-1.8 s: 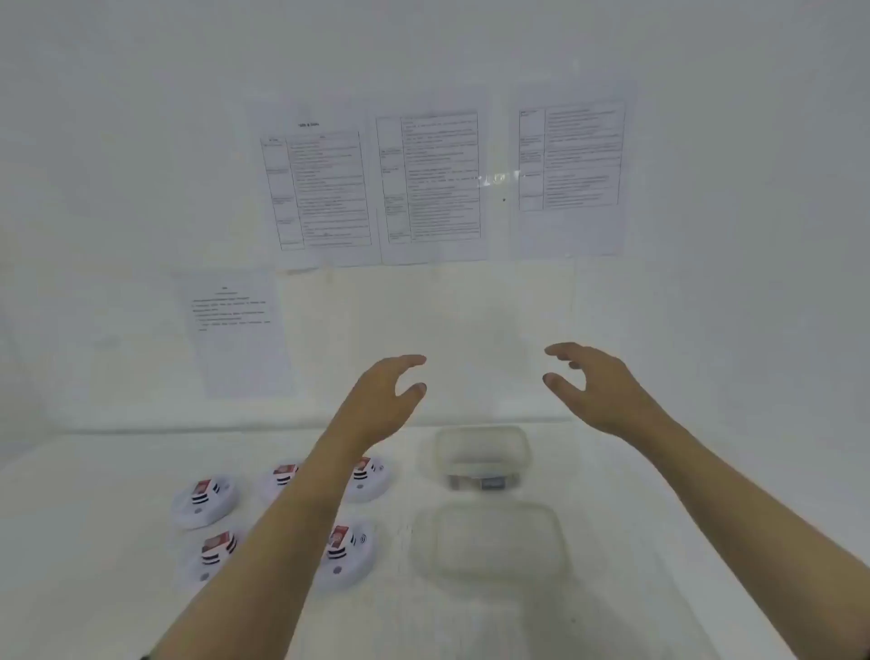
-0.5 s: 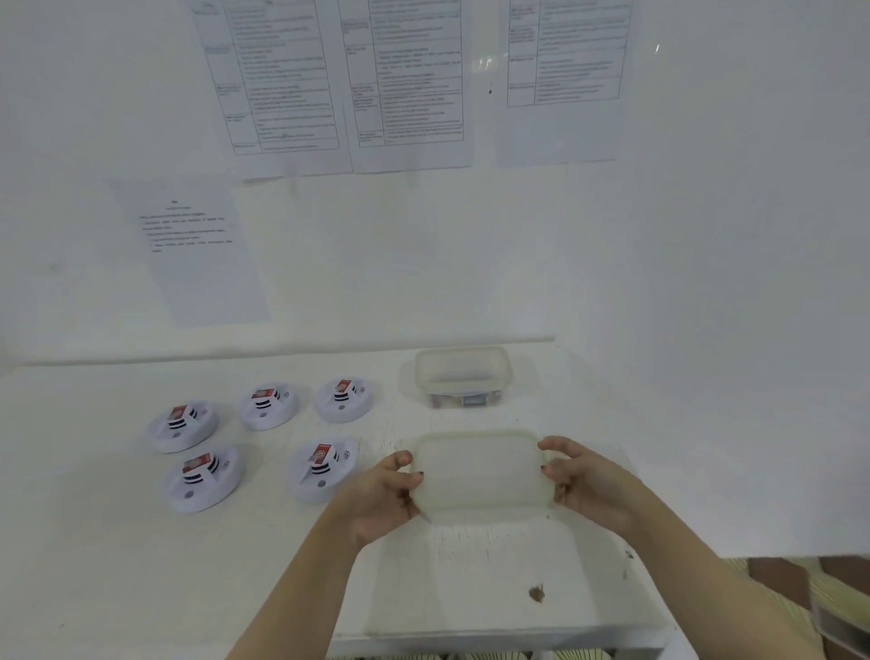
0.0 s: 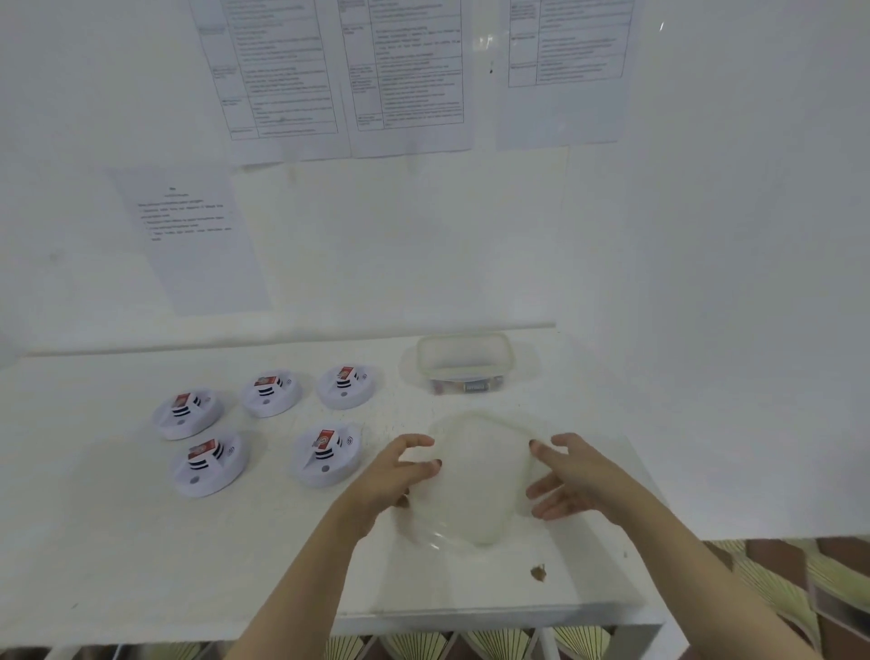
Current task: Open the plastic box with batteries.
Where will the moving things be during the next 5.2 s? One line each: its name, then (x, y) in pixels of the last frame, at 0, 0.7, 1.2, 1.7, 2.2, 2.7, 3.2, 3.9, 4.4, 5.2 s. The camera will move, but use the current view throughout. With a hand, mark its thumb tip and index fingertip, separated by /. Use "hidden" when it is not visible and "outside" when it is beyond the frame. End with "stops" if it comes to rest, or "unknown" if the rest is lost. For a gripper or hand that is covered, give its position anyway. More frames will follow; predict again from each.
clear lid with green seal: (470, 476) (484, 477) (480, 479) (480, 477) (474, 395) (454, 300) (460, 346) stops
small clear plastic box of batteries: (465, 366) (465, 366) (465, 366) (465, 366) (465, 366) (465, 366) (466, 365) (469, 388) (469, 393) (473, 398)
clear lid with green seal: (465, 352) (465, 352) (465, 352) (465, 352) (465, 352) (465, 352) (465, 353) (468, 377) (468, 382) (472, 385)
left hand: (443, 466)/(438, 444) (454, 481)/(443, 465) (434, 442)/(434, 430) (429, 472)/(410, 441) (387, 440)/(411, 379) (398, 287)/(401, 300) (432, 358)/(425, 345) (429, 384)/(427, 345) (437, 386)/(432, 354) (427, 371)/(433, 349)
right hand: (521, 445)/(541, 433) (515, 454)/(510, 455) (522, 466)/(503, 411) (525, 444)/(518, 411) (564, 387)/(552, 382) (499, 288)/(501, 297) (496, 346)/(501, 341) (500, 379)/(511, 388) (486, 378)/(491, 350) (494, 365)/(480, 342)

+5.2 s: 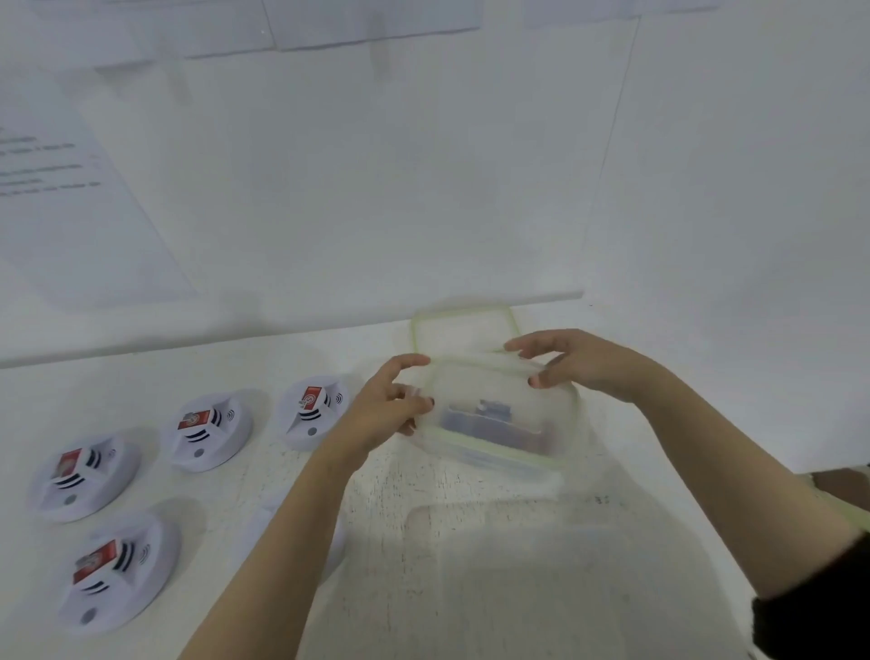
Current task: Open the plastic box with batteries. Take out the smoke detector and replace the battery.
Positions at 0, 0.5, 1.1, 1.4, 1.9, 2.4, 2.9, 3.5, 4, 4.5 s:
clear lid with green seal: (495, 410) (492, 411) (482, 331) (469, 319) (459, 337) stops
round white smoke detector: (114, 570) (114, 570) (114, 570) (114, 570) (114, 570) (114, 570) (67, 546) (96, 536) (108, 565) (67, 601)
white detector mounting plate: hidden hidden hidden hidden hidden hidden (39, 555) (61, 539) (77, 568) (35, 606)
left hand: (431, 399)/(435, 363) (391, 428)/(406, 389) (394, 329)/(381, 326) (403, 325)/(401, 320) (396, 362)/(390, 342) (160, 606)/(150, 479) (60, 612)/(77, 491) (91, 622)/(114, 465) (110, 639)/(118, 498) outside/(70, 541)
right hand: (527, 384)/(503, 347) (560, 398)/(557, 363) (571, 311)/(584, 305) (538, 299)/(548, 301) (497, 339)/(501, 328) (325, 481)/(328, 436) (176, 542)/(176, 494) (67, 597)/(93, 481) (65, 628)/(68, 519) (47, 657)/(39, 558)

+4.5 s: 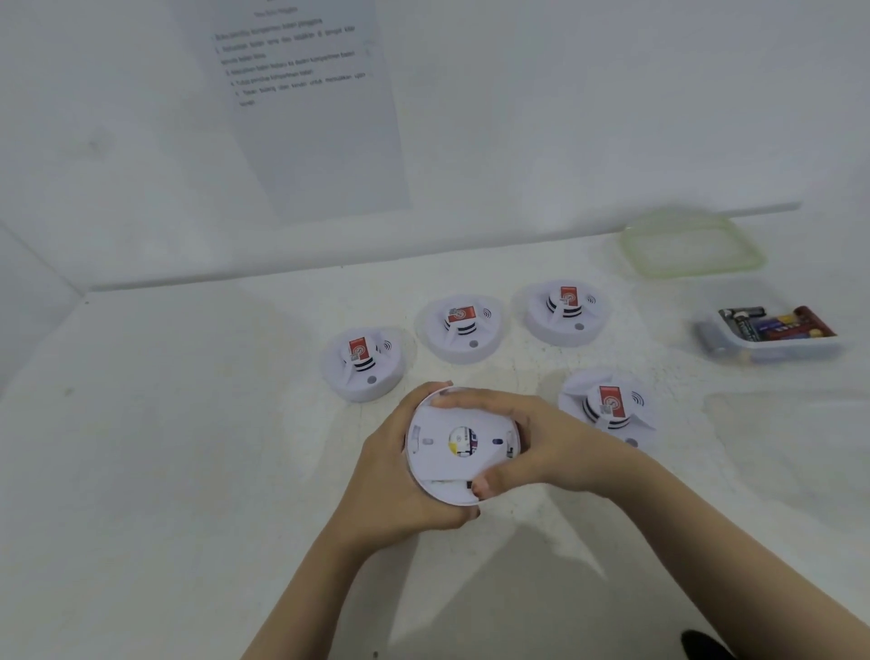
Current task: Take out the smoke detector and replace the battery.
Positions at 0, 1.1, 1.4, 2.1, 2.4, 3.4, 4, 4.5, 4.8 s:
round white smoke detector: (462, 445) (429, 435) (380, 414) (442, 423) (484, 427) (761, 386) outside outside outside
white detector mounting plate: (462, 441) (455, 407) (471, 447) (489, 480) stops
blue and yellow AA battery: hidden (457, 450) (411, 406) (473, 417) (516, 419) (793, 385) outside outside outside
blue and yellow AA battery: hidden (444, 448) (395, 409) (457, 417) (501, 422) (778, 384) outside outside outside
left hand: (469, 502)/(461, 394) (440, 493)/(429, 389) (417, 467)/(376, 368) (478, 480)/(426, 368) (512, 491)/(469, 369) (778, 460)/(746, 314) outside/(840, 299) outside outside
right hand: (470, 485)/(432, 407) (457, 454)/(450, 380) (487, 481)/(466, 421) (479, 413)/(463, 387) (515, 418)/(514, 395) (783, 379)/(793, 356) outside outside outside

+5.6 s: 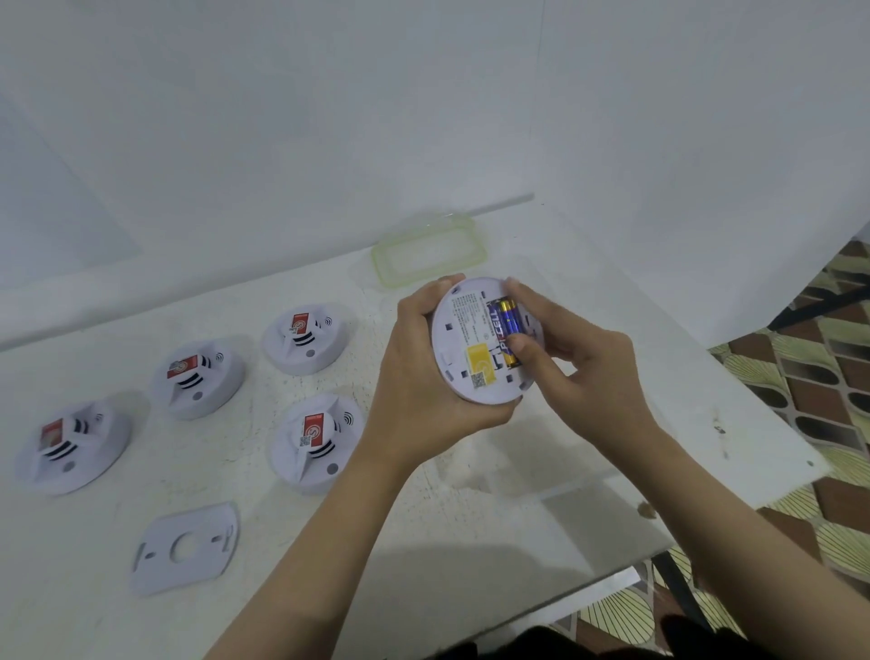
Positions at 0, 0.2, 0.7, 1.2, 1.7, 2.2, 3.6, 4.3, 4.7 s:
round white smoke detector: (487, 340) (493, 335) (506, 338) (513, 346) (500, 349) (519, 375) (473, 358) (412, 289) (408, 282)
blue and yellow AA battery: (511, 324) (519, 319) (525, 320) (544, 324) (558, 388) (596, 459) stops
blue and yellow AA battery: (498, 331) (504, 327) (511, 324) (517, 333) (506, 342) (529, 364) (556, 390) (568, 453) (568, 453)
left hand: (525, 391)/(450, 287) (534, 385)/(460, 275) (542, 391)/(478, 283) (552, 393)/(488, 288) (531, 403)/(479, 294) (536, 433)/(515, 311) (510, 419)/(451, 304) (454, 320)/(378, 248) (441, 316)/(375, 246)
right hand: (510, 334)/(508, 281) (523, 327)/(520, 280) (516, 338)/(522, 300) (528, 333)/(557, 310) (562, 378)/(546, 360) (544, 399)/(532, 328) (581, 392)/(561, 384) (517, 282)/(494, 275) (525, 283)/(512, 295)

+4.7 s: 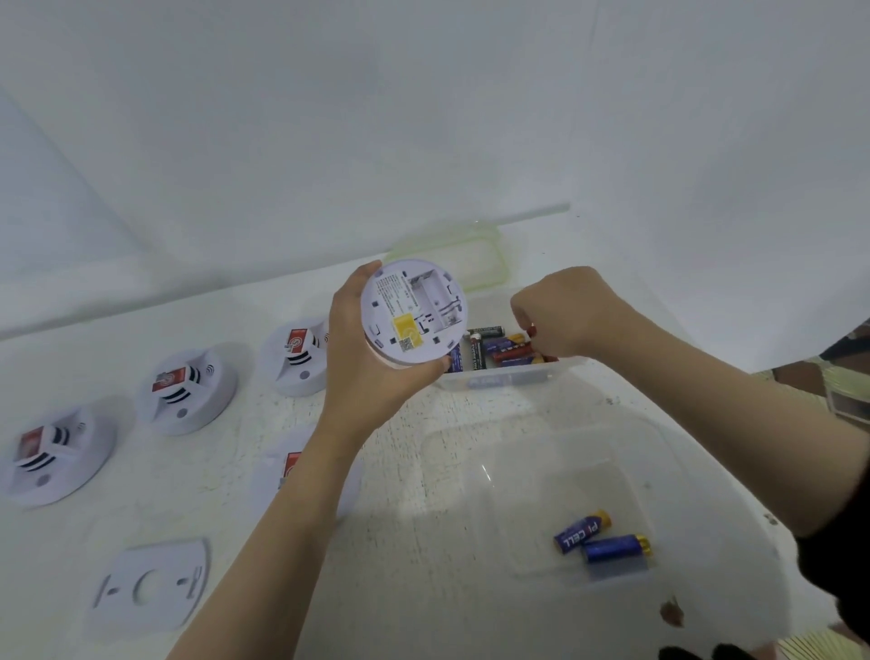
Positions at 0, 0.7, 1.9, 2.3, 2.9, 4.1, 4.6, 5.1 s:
round white smoke detector: (413, 312) (432, 325) (455, 310) (458, 312) (427, 320) (425, 343) (399, 378) (293, 435)
red AA battery: (530, 328) (534, 295) (485, 301) (489, 303) (452, 306) (454, 332) (434, 359) (326, 415)
red AA battery: hidden (507, 353) (507, 353) (507, 353) (507, 353) (485, 321) (430, 388) (313, 427)
left hand: (448, 355)/(380, 268) (458, 371)/(408, 289) (481, 368)/(432, 263) (491, 367)/(432, 258) (465, 371)/(401, 280) (470, 395)/(398, 295) (450, 437)/(365, 324) (350, 500)/(252, 371)
right hand: (550, 317)/(534, 327) (535, 302)/(552, 298) (494, 274)/(471, 271) (507, 293)/(480, 291) (516, 310)/(499, 322) (501, 312)/(493, 296) (445, 409)/(418, 380) (323, 461)/(312, 329)

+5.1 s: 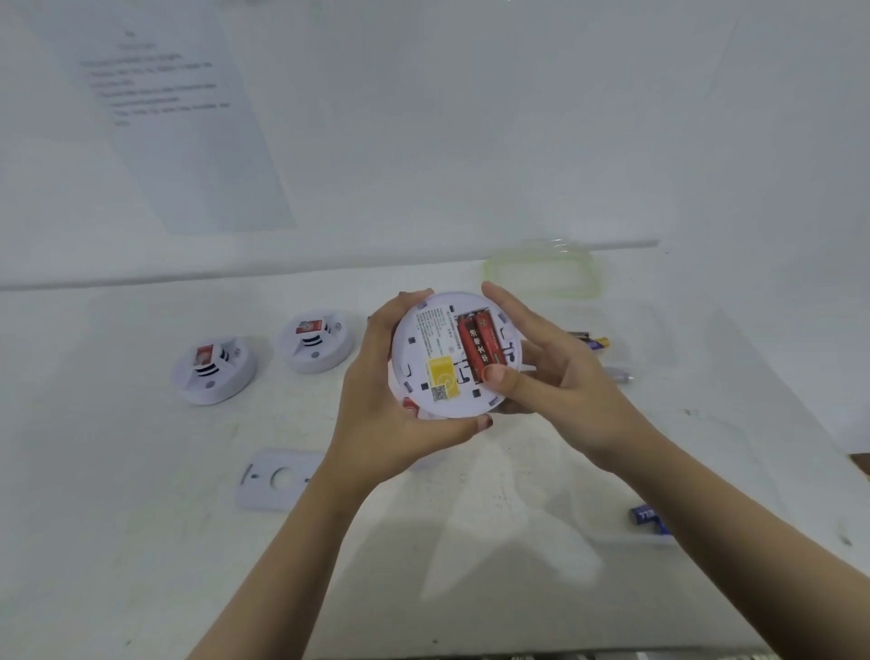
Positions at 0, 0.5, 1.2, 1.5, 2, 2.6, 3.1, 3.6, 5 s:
round white smoke detector: (455, 355) (283, 391) (161, 467) (174, 465) (189, 460) (192, 460) (186, 460) (194, 457) (219, 449)
white detector mounting plate: (281, 479) (281, 479) (268, 479) (234, 444) (170, 459) (183, 456) (171, 457) (172, 455) hidden
red AA battery: (489, 340) (316, 375) (191, 459) (200, 462) hidden hidden hidden hidden hidden
red AA battery: (473, 351) (306, 383) (190, 461) (202, 461) hidden hidden hidden hidden hidden
left hand: (483, 418)/(431, 306) (315, 455)/(266, 336) (170, 525)/(162, 420) (176, 522)/(175, 416) (183, 517)/(176, 419) (188, 516)/(178, 420) (186, 512)/(173, 418) (193, 513)/(174, 424) (203, 509)/(213, 409)
right hand: (484, 372)/(486, 280) (318, 407)/(297, 330) (256, 507)/(284, 450) (214, 473)/(259, 411) (165, 485)/(185, 427) (190, 485)/(191, 430) (157, 487)/(184, 432) (152, 485)/(187, 424) (201, 496)/(232, 404)

